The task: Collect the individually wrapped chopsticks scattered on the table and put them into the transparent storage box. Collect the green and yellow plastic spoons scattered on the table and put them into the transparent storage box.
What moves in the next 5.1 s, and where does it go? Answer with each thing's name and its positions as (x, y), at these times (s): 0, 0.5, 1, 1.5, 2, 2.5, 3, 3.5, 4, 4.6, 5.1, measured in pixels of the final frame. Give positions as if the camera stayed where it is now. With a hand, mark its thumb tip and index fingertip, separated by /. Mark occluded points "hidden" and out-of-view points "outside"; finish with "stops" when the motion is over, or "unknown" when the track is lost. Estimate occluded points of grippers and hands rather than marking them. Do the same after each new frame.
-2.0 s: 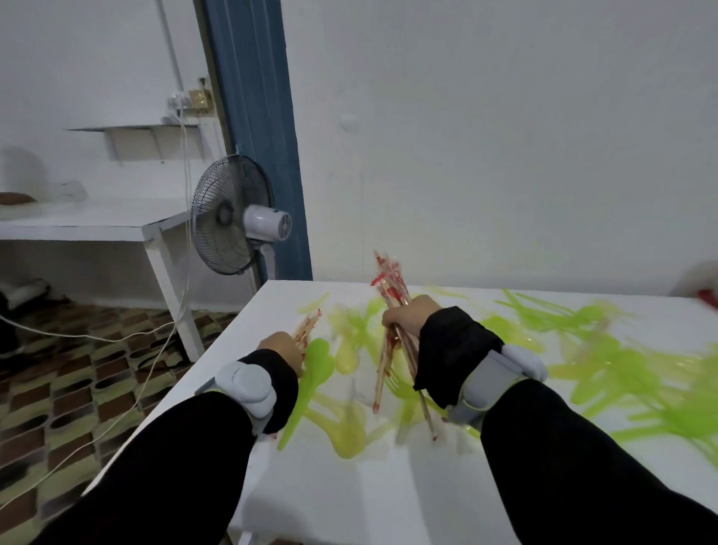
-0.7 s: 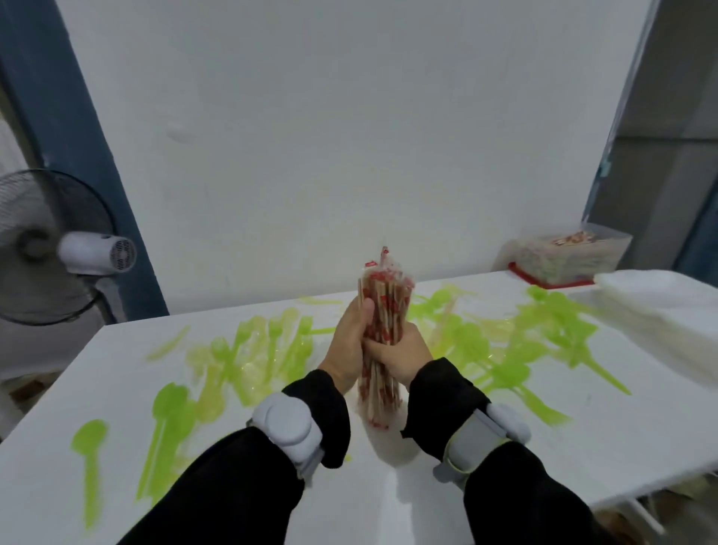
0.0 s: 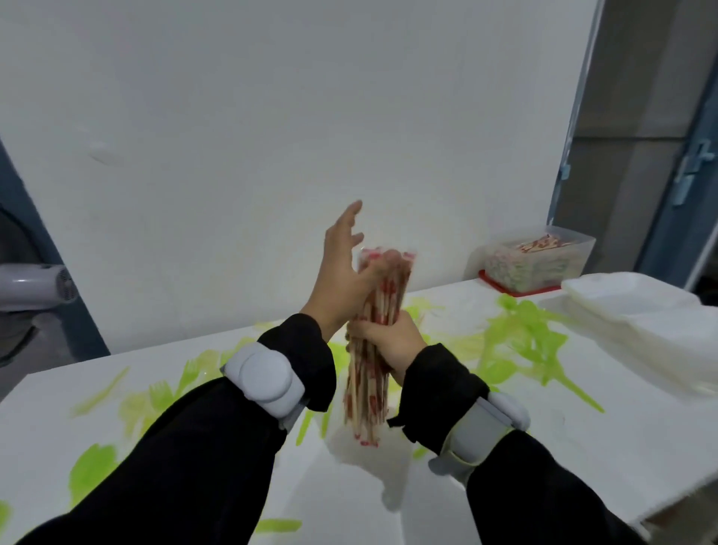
bundle of wrapped chopsticks: (376, 343) (547, 240) (574, 221) (567, 233) (542, 242) (534, 250) (535, 245) (530, 249) (560, 239) stops
left hand: (400, 252)/(372, 204) (543, 300)/(506, 229) (536, 261)/(541, 251) (541, 252)/(541, 247) (534, 237)/(514, 238) (529, 240)/(502, 241) (531, 245)/(508, 237) (526, 245)/(502, 243) (518, 229)/(507, 229) (528, 316)/(510, 305) (522, 291)/(525, 281)
right hand: (348, 331)/(352, 328) (513, 234)/(521, 239) (563, 237)/(563, 244) (575, 232)/(566, 215) (541, 242)/(538, 227) (527, 245)/(523, 235) (532, 246)/(527, 233) (526, 242)/(519, 238) (532, 228)/(522, 227) (555, 280)/(555, 288) (533, 273)/(537, 285)

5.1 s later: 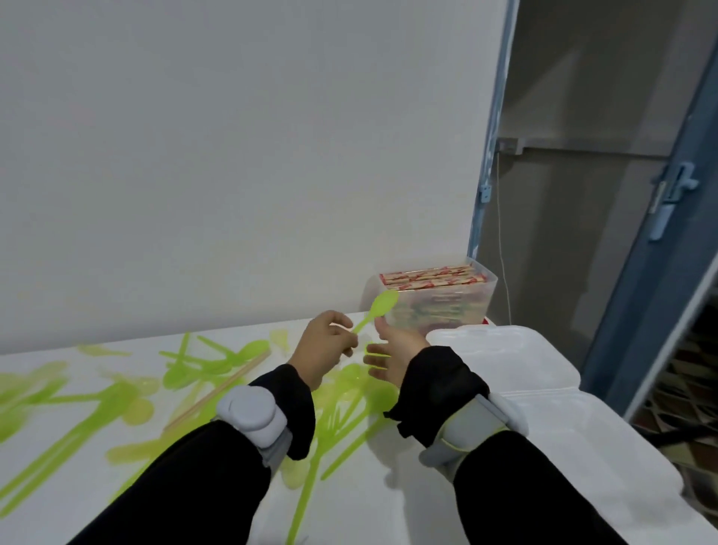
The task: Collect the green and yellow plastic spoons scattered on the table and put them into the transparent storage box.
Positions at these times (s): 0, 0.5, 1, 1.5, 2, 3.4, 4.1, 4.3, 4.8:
loose wooden chopsticks: (217, 393) (217, 393) (217, 393) (217, 393) (217, 393) (217, 393) (217, 393) (217, 393) (249, 368)
stack of green plastic spoons: (361, 324) (396, 360) (383, 351) (425, 343) (396, 373) (390, 403) (314, 414) (315, 409) (358, 391)
left hand: (351, 341)/(352, 330) (325, 391)/(328, 381) (372, 345)/(378, 333) (369, 416)/(363, 385) (336, 399)/(344, 335) (341, 363)/(348, 348) (230, 380)/(236, 391) (190, 388)/(203, 379) (223, 371)/(224, 372)
right hand: (371, 320)/(371, 337) (383, 356)/(383, 359) (379, 337)/(372, 341) (419, 340)/(411, 341) (390, 368)/(383, 371) (383, 383)/(377, 383) (316, 394)/(305, 397) (319, 387)/(302, 393) (360, 370)/(347, 375)

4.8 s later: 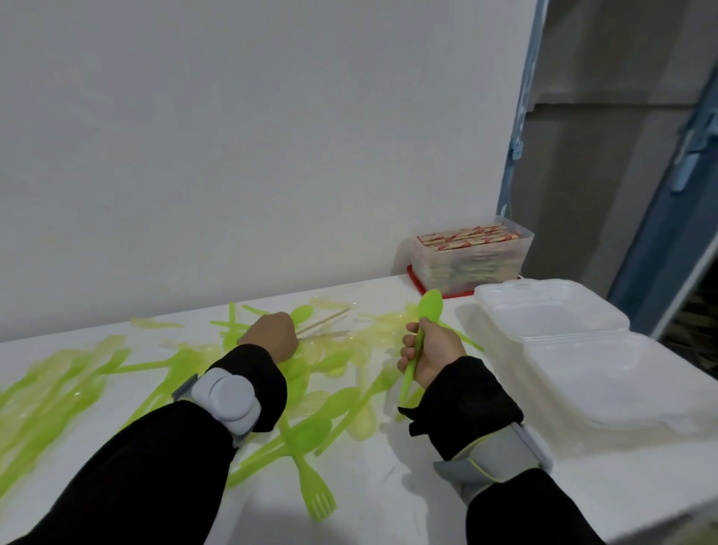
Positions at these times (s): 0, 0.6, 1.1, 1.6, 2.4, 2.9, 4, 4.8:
loose wooden chopsticks: (303, 330) (299, 331) (358, 261) (477, 239) (489, 248) stops
stack of green plastic spoons: (418, 343) (405, 336) (417, 331) (429, 328) (414, 325) (395, 348) (339, 398) (367, 384)
green plastic spoon: (312, 423) (312, 423) (312, 423) (312, 423) (312, 423) (312, 423) hidden (296, 383)
left hand: (280, 334)/(280, 335) (289, 334)/(282, 329) (356, 266)/(342, 279) (455, 243)/(456, 249) (426, 264)/(433, 264) (309, 356)/(318, 355) (334, 368)/(331, 360) (296, 387)/(303, 384)
right hand: (416, 325)/(407, 329) (402, 318)/(394, 323) (416, 314)/(409, 316) (432, 315)/(425, 312) (416, 310)/(408, 310) (391, 327)/(380, 331) (334, 384)/(319, 388) (358, 366)/(352, 370)

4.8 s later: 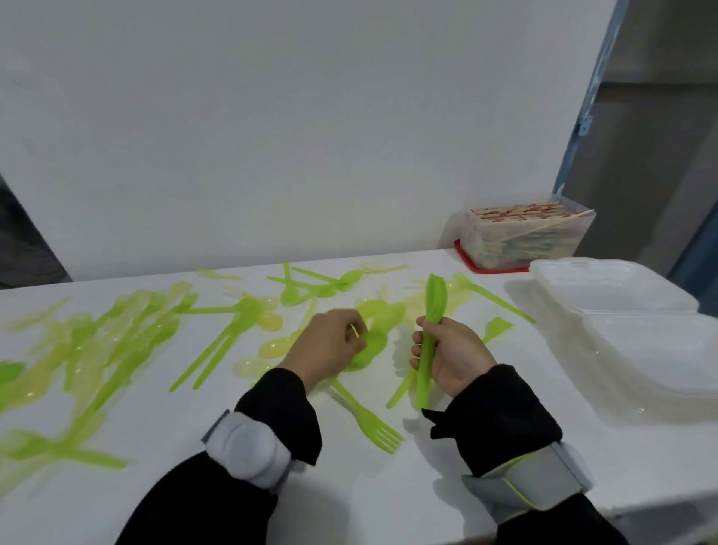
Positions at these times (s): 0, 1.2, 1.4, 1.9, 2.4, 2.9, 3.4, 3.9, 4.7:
stack of green plastic spoons: (429, 339) (413, 301) (419, 295) (407, 314) (416, 314) (395, 316) (376, 323) (409, 325) (390, 321)
green plastic spoon: (348, 340) (375, 304) (378, 309) (383, 310) (387, 288) (380, 320) hidden hidden hidden
green plastic spoon: hidden hidden hidden hidden hidden hidden hidden (311, 369) (367, 319)
left hand: (359, 337)/(365, 335) (395, 281)/(405, 281) (397, 286)/(406, 278) (397, 272)/(399, 252) (386, 250)/(389, 243) (381, 272)/(399, 266) (379, 279)/(388, 286) (327, 367)/(334, 351) (356, 316)/(387, 302)
right hand: (419, 323)/(416, 324) (414, 284)/(401, 286) (419, 282)/(406, 281) (401, 297)/(387, 304) (409, 300)/(400, 310) (392, 298)/(380, 304) (370, 303)/(359, 308) (401, 311)/(398, 315) (382, 311)/(374, 304)

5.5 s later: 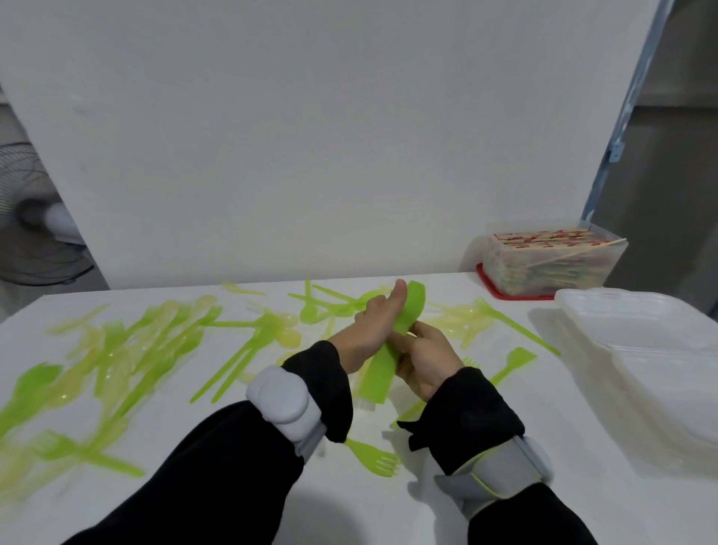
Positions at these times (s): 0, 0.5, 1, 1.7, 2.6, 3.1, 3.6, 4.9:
stack of green plastic spoons: (393, 342) (419, 339) (418, 339) (417, 331) (405, 327) (413, 332) (390, 337) (242, 364)
green plastic spoon: hidden (354, 336) (349, 297) (386, 296) hidden hidden hidden hidden
green plastic spoon: (348, 307) (348, 307) hidden hidden (346, 304) (358, 293) (382, 300) hidden
left hand: (414, 276)/(400, 297) (345, 344)/(345, 332) (346, 301)/(342, 317) (372, 303)/(389, 278) (330, 312)/(345, 294) (351, 296)/(352, 304) (384, 300)/(388, 307) (164, 388)/(159, 382)
right hand: (383, 335)/(378, 324) (407, 336)/(410, 331) (406, 333)/(408, 327) (402, 327)/(405, 322) (394, 319)/(394, 313) (399, 323)/(399, 318) (374, 326)/(373, 314) (224, 361)/(226, 352)

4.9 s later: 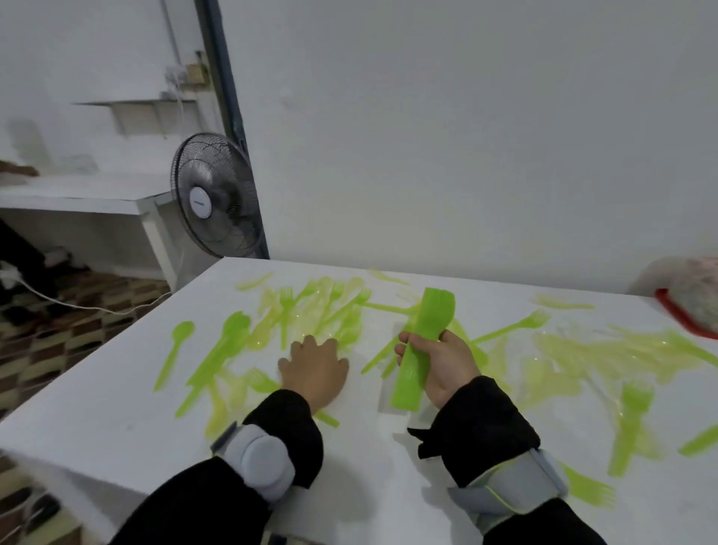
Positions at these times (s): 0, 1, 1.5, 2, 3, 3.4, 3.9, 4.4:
stack of green plastic spoons: (422, 348) (353, 336) (373, 337) (371, 339) (358, 338) (354, 320) (371, 340) (405, 362)
pair of green plastic spoons: (219, 354) (259, 298) (350, 317) (353, 323) (336, 327) hidden hidden hidden
green plastic spoon: (174, 352) (174, 352) (174, 352) (174, 352) (174, 352) (174, 352) (183, 338) (236, 327)
left hand: (342, 354)/(332, 348) (258, 297)/(258, 309) (351, 327)/(357, 325) (355, 332)/(363, 333) (349, 315)/(351, 325) (291, 280)/(293, 271) (187, 341)/(181, 339) (250, 331)/(241, 332)
right hand: (405, 341)/(408, 334) (340, 328)/(342, 318) (358, 324)/(367, 318) (357, 328)/(367, 320) (336, 334)/(343, 323) (332, 316)/(344, 307) (352, 331)/(365, 325) (383, 349)/(398, 344)

